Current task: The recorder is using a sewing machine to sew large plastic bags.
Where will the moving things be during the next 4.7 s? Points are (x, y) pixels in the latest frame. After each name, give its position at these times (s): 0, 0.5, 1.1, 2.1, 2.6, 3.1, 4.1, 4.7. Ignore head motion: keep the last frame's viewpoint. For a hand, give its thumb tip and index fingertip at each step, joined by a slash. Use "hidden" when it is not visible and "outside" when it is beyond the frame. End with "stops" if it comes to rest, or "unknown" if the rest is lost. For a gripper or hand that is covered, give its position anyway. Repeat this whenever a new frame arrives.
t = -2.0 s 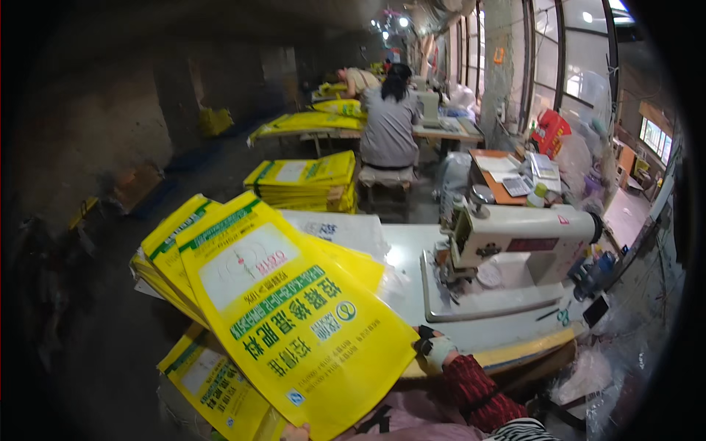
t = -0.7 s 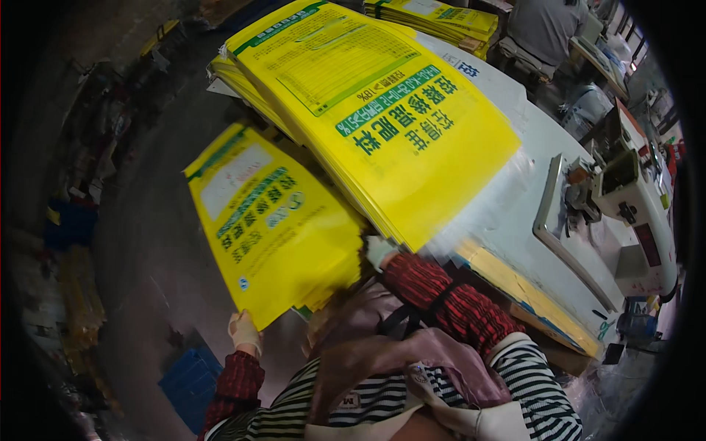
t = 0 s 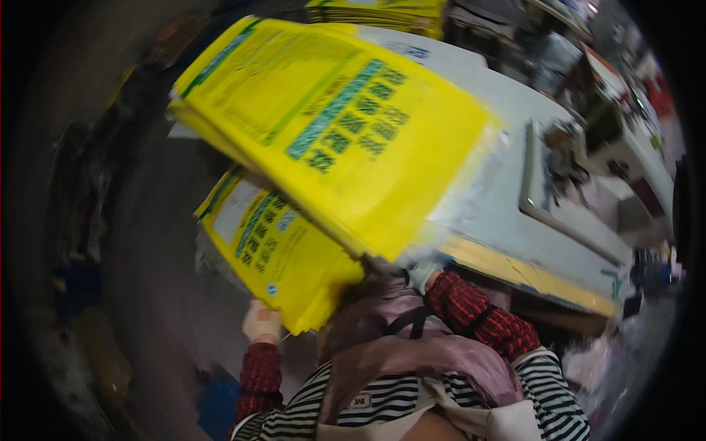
yellow printed woven plastic bag: (281, 248) (536, 333) stops
yellow printed woven plastic bag: (336, 121) (327, 118) (324, 112) (335, 143) (335, 150) (311, 181) (344, 142) (400, 162)
left hand: (275, 304)/(263, 299) (462, 197)/(457, 186) (401, 139)/(401, 147) (366, 252)/(355, 252) (346, 304)/(345, 297) (384, 295)/(379, 285) (374, 47)/(349, 25) (518, 162)/(507, 158)
right hand: (395, 265)/(393, 262) (462, 263)/(453, 257) (466, 205)/(463, 203) (528, 191)/(543, 187) (510, 165)/(510, 152) (448, 243)/(447, 235) (466, 287)/(461, 270) (509, 328)/(511, 318)

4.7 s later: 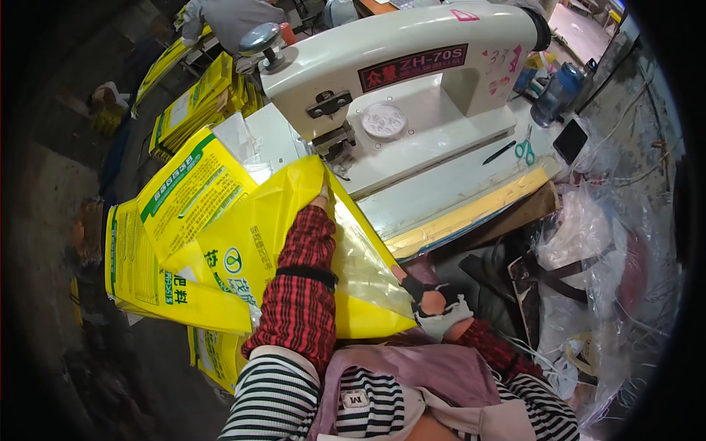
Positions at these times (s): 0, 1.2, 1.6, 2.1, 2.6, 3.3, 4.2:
yellow printed woven plastic bag: (259, 237) (245, 207) (240, 189) (235, 185) (240, 199) (245, 186) (234, 229)
left hand: (318, 165)/(313, 167) (300, 280)/(304, 270) (258, 271)/(255, 262) (289, 280)/(282, 278) (344, 300)/(335, 290) (319, 291)/(305, 274) (356, 302)/(362, 302)
right hand: (411, 304)/(411, 293) (339, 217)/(345, 204) (336, 210)/(339, 197) (329, 198)/(342, 207) (341, 239)/(341, 219) (330, 203)/(336, 187) (337, 205)/(344, 216)

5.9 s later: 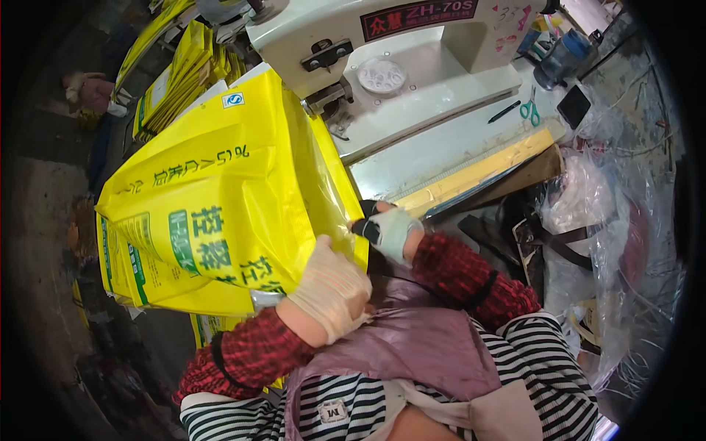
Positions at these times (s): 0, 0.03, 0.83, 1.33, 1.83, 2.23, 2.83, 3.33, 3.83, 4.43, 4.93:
yellow printed woven plastic bag: (232, 204) (231, 201) (181, 136) (158, 206) (150, 201) (170, 240) (211, 262) (227, 257) (216, 259) (215, 284) (202, 283)
left hand: (367, 298)/(346, 288) (361, 305)/(344, 300) (309, 153)/(303, 155) (224, 264)/(228, 266) (67, 229)/(79, 224) (142, 291)/(145, 287) (181, 323)/(186, 322) (174, 307)/(178, 303) (273, 341)/(276, 323) (278, 358)/(282, 357) (287, 224)/(261, 207)
right hand: (354, 228)/(358, 218) (354, 231)/(359, 218) (334, 171)/(336, 171) (296, 135)/(294, 123) (336, 174)/(331, 157) (300, 272)/(287, 264) (287, 228)/(293, 216) (355, 187)/(357, 180) (284, 275)/(280, 268) (314, 238)/(297, 221) (345, 237)/(334, 233)

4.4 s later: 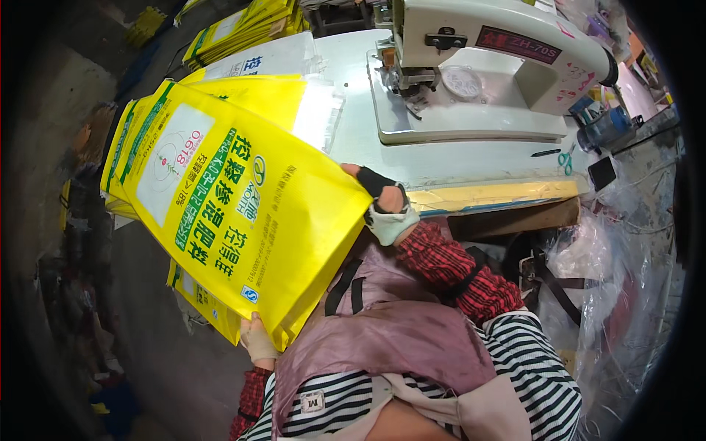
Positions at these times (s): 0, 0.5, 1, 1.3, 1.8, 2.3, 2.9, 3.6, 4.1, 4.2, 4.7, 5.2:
yellow printed woven plastic bag: (237, 204) (226, 196) (218, 198) (212, 216) (171, 306) (197, 282) (198, 277) stops
yellow printed woven plastic bag: (259, 101) (259, 101) (259, 101) (259, 101) (259, 101) (259, 101) (259, 101) (259, 101) (208, 146) (207, 145) (194, 150) (201, 150)
left hand: (258, 313)/(262, 314) (333, 174)/(310, 152) (259, 257)/(231, 245) (290, 318)/(291, 309) (243, 379)/(245, 374) (247, 334)/(254, 332) (227, 296)/(231, 282) (421, 226)/(420, 201) (299, 160)/(295, 163) (295, 160)/(295, 165) (250, 144)/(255, 154) (203, 145)/(216, 150)
right hand: (358, 194)/(348, 172) (382, 207)/(372, 201) (375, 215)/(385, 195) (378, 203)/(384, 184) (246, 274)/(243, 254) (263, 250)/(267, 249) (330, 248)/(335, 250) (359, 258)/(357, 251) (358, 222)/(352, 222) (346, 190)/(342, 188) (338, 157)/(333, 157) (349, 174)/(349, 168)

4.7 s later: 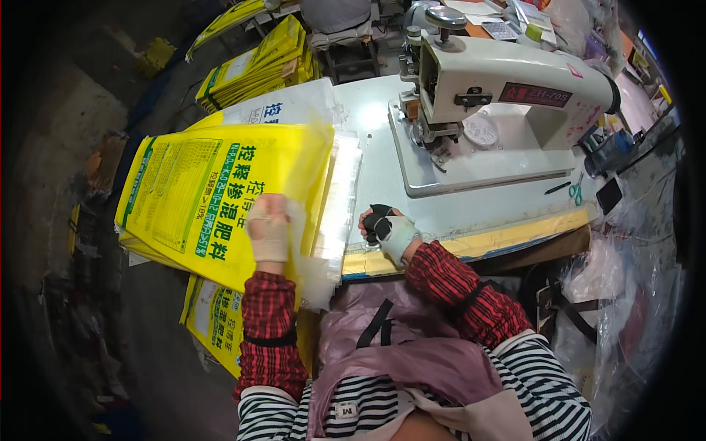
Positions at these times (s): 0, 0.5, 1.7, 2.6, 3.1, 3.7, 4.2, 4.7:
yellow printed woven plastic bag: (221, 198) (228, 198) (257, 193) (252, 219) (248, 246) (255, 260) (244, 271) (274, 197)
left hand: (281, 198)/(286, 208) (233, 197)/(246, 202) (374, 217)/(358, 221) (297, 290)/(298, 288) (308, 355)/(300, 358) (260, 344)/(257, 339) (195, 389)/(201, 378) (262, 112)/(255, 101)
right hand: (368, 210)/(362, 210) (378, 226)/(377, 221) (383, 243)/(376, 227) (378, 215)/(369, 198) (341, 208)/(333, 196) (374, 277)/(364, 273) (366, 282)/(354, 277) (398, 291)/(387, 279)

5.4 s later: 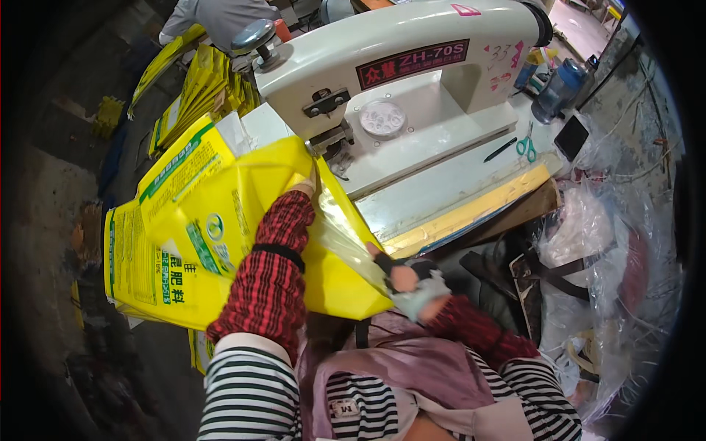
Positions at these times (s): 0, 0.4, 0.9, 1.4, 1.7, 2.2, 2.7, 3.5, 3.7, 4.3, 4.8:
yellow printed woven plastic bag: (243, 215) (246, 199) (246, 210) (242, 207) (246, 202) (244, 200) (240, 198) (241, 182) (252, 214) (238, 223) (233, 228)
left hand: (311, 160)/(301, 161) (266, 265)/(262, 261) (311, 272)/(302, 269) (328, 269)/(315, 262) (326, 270)/(320, 261) (320, 293)/(315, 278) (308, 269)/(293, 257) (317, 286)/(301, 281) (366, 336)/(358, 329) (368, 344)/(361, 332) (364, 311)/(357, 298)
right hand: (392, 297)/(394, 286) (345, 226)/(346, 222) (339, 219)/(334, 198) (337, 226)/(343, 217) (335, 227)/(338, 216) (347, 241)/(344, 224) (345, 231)/(333, 204) (330, 184)/(338, 209) (329, 235)/(340, 231) (337, 234)/(344, 230) (332, 222)/(339, 226)

